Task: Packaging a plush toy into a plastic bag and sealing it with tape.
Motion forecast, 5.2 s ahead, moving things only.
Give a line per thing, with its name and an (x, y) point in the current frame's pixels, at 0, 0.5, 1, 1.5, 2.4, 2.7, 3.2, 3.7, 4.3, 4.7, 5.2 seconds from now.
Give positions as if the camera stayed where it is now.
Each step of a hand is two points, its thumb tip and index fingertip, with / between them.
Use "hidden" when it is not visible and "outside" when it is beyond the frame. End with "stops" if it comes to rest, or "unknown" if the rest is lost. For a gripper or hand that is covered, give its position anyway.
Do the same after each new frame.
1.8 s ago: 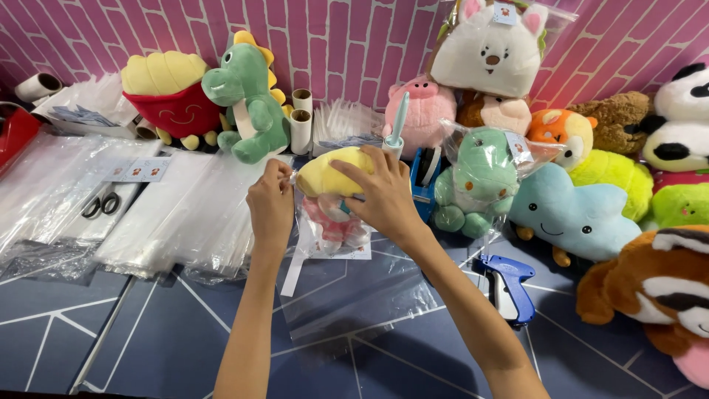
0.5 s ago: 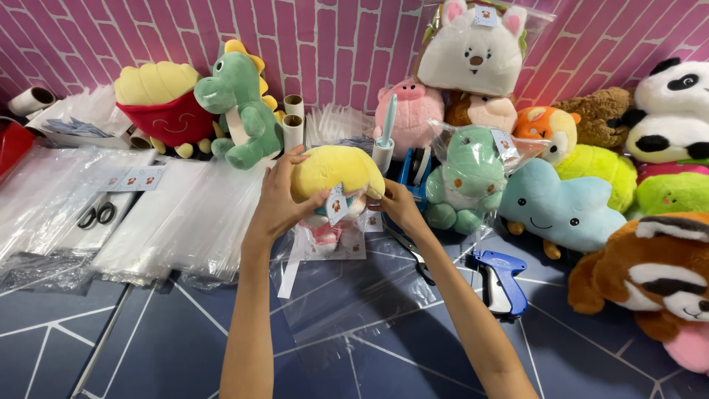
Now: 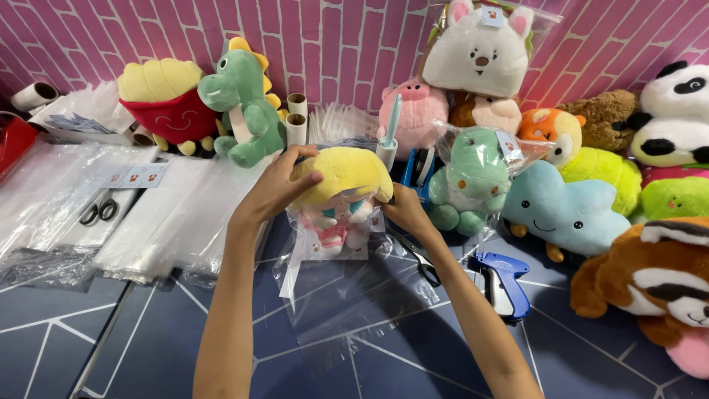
clear plastic bag: (352, 264) (355, 265) (354, 264) (346, 262) (344, 250) (344, 247) (348, 243) (353, 239) (353, 238) (349, 244) (353, 239)
left hand: (329, 178)/(318, 156) (346, 206)/(344, 196) (351, 204)/(360, 167) (361, 190)/(365, 170) (351, 177)/(359, 170) (372, 169)/(374, 162) (349, 145)/(370, 140) (380, 147)/(392, 143) (343, 115)/(358, 98) (327, 194)/(309, 170) (304, 177)/(310, 129)
right hand: (378, 205)/(379, 198) (378, 201)/(377, 203) (375, 202)/(377, 206) (380, 202)/(378, 203) (377, 167)/(371, 156) (386, 164)/(388, 154) (373, 203)/(366, 195) (371, 209)/(370, 208) (363, 193)/(363, 150) (365, 192)/(372, 152) (365, 177)/(373, 158)

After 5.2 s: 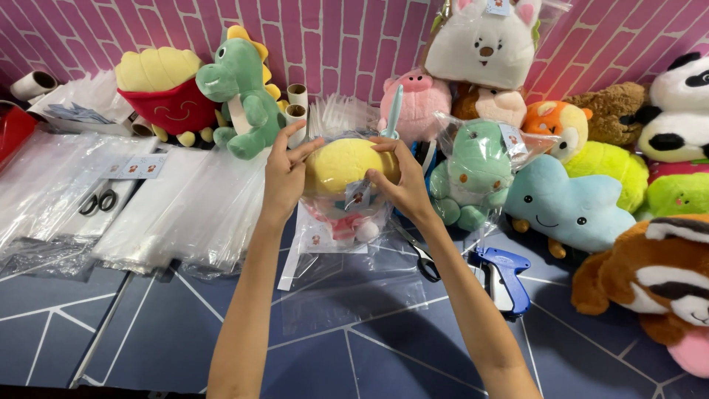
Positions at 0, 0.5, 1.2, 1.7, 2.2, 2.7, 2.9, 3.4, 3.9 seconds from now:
yellow-haired plush doll in pink outfit: (348, 188) (335, 198) (337, 187) (347, 211) (344, 209) (342, 205) stops
clear plastic bag: (350, 233) (337, 227) (339, 212) (345, 202) (341, 189) (341, 161) (342, 155) (346, 148) (340, 144)
left hand: (301, 169)/(307, 120) (276, 134)/(259, 102) (312, 170)/(304, 146) (312, 136)/(313, 131) (320, 189)/(319, 162) (313, 141)/(306, 128) (284, 179)/(295, 143) (320, 166)/(318, 158) (309, 165)/(303, 138)
right hand: (363, 170)/(371, 150) (374, 145)/(366, 148) (382, 148)/(378, 136) (406, 135)/(397, 104) (384, 170)/(376, 152) (376, 135)/(375, 138) (387, 142)/(383, 126) (391, 152)/(385, 157) (391, 151)/(384, 161)

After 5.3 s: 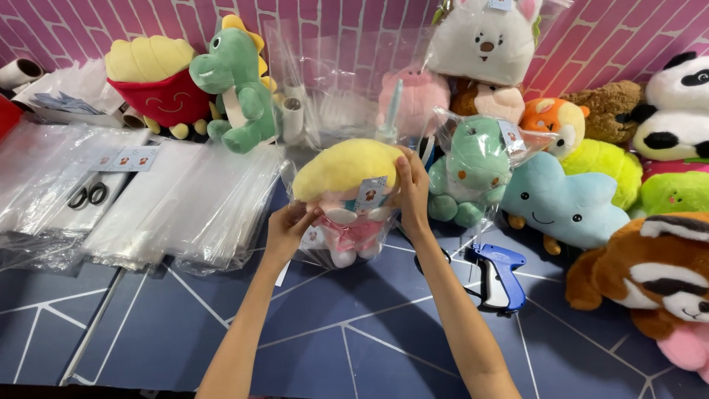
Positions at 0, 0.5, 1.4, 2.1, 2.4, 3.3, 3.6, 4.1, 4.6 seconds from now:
yellow-haired plush doll in pink outfit: (347, 199) (349, 200) (354, 201) (355, 207) (357, 208) (355, 214) (357, 215) (357, 216) (359, 221)
clear plastic bag: (347, 146) (350, 145) (357, 141) (358, 152) (360, 162) (358, 189) (359, 193) (359, 185) (361, 197)
left hand: (326, 210)/(319, 219) (297, 182)/(303, 166) (296, 149)/(303, 136) (282, 140)/(291, 135) (272, 135)/(286, 148) (271, 138)/(293, 147) (274, 140)/(282, 141) (268, 137)/(248, 114) (282, 148)/(282, 139)
right hand: (401, 156)/(390, 147) (408, 155)/(394, 148) (413, 150)/(405, 135) (450, 141)/(439, 142) (456, 141)/(455, 151) (462, 139)/(452, 151) (462, 140)/(463, 135) (470, 144)/(466, 135) (468, 145)/(464, 137)

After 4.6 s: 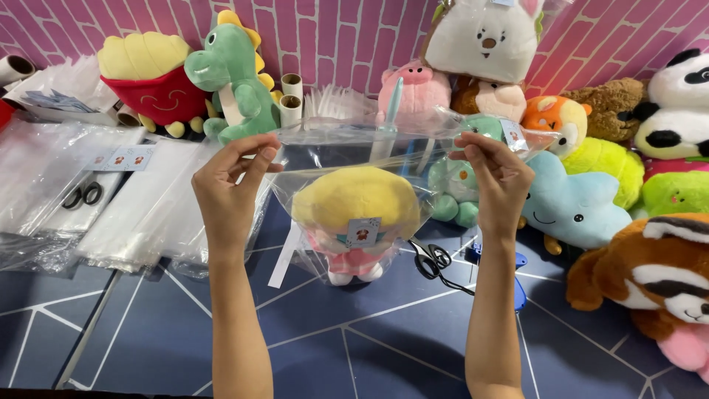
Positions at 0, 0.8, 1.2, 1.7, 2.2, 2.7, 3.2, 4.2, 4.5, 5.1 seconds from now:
yellow-haired plush doll in pink outfit: (356, 222) (356, 220) (356, 218) (356, 219) (352, 216) (325, 220) (331, 214) (333, 218) (336, 218) (341, 214)
clear plastic bag: (358, 197) (357, 196) (358, 200) (357, 198) (358, 201) (331, 206) (333, 198) (336, 203) (337, 202) (341, 197)
left hand: (276, 148)/(276, 138) (271, 148)/(267, 135) (267, 134)/(268, 140) (326, 158)/(326, 160) (413, 209)/(402, 211) (270, 196)/(261, 191) (250, 170)/(232, 140) (248, 170)/(250, 147) (248, 156)/(258, 153) (257, 184)/(245, 131)
right hand: (466, 144)/(462, 136) (457, 146)/(456, 132) (461, 138)/(450, 141) (455, 154)/(464, 136) (413, 199)/(420, 169) (401, 150)/(409, 130) (441, 146)/(430, 165) (448, 157)/(426, 161) (457, 155)/(427, 159) (449, 161)/(437, 141)

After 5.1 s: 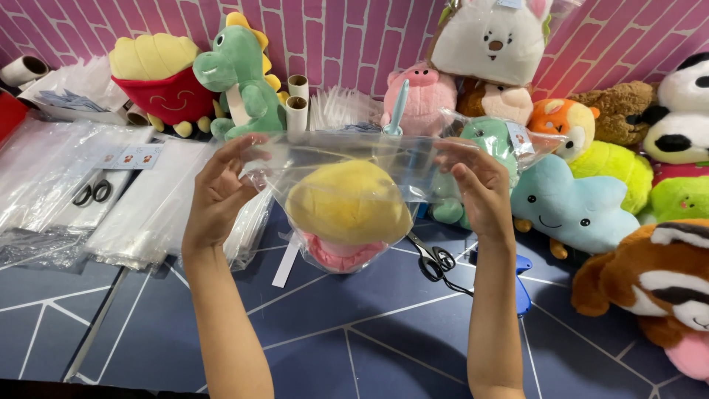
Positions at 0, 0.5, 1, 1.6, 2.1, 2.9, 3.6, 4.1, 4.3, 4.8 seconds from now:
left hand: (265, 184)/(254, 132) (263, 167)/(246, 116) (259, 148)/(226, 140) (203, 152)/(268, 157) (271, 178)/(256, 142) (258, 184)/(255, 139) (258, 154)/(256, 143) (255, 147)/(219, 122) (253, 142)/(237, 154) (255, 158)/(249, 130)
right hand: (454, 163)/(443, 143) (450, 165)/(444, 148) (445, 172)/(441, 149) (443, 172)/(442, 146) (441, 178)/(440, 146) (445, 166)/(446, 140) (453, 161)/(455, 144) (456, 147)/(461, 146) (458, 150)/(477, 160) (452, 162)/(452, 147)

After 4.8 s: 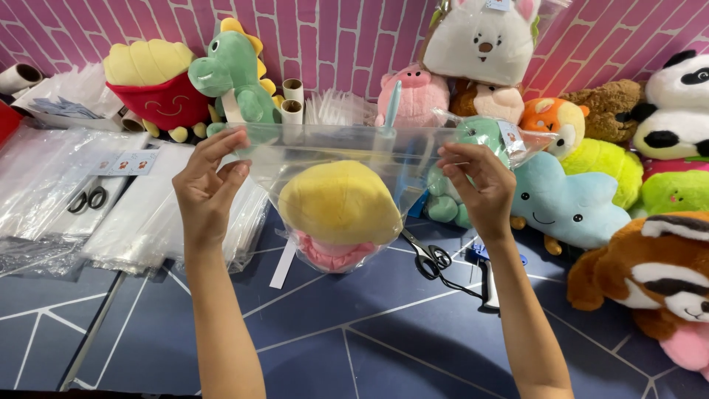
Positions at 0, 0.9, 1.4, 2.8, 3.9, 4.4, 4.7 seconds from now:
left hand: (248, 159)/(242, 131) (249, 155)/(250, 163) (242, 161)/(261, 173) (259, 167)/(262, 176) (256, 163)/(258, 160) (244, 155)/(251, 162) (252, 160)/(253, 165)
right hand: (443, 160)/(444, 144) (444, 160)/(449, 159) (448, 163)/(436, 170) (439, 164)/(431, 171) (441, 165)/(441, 146) (438, 164)/(428, 166) (441, 163)/(428, 169)

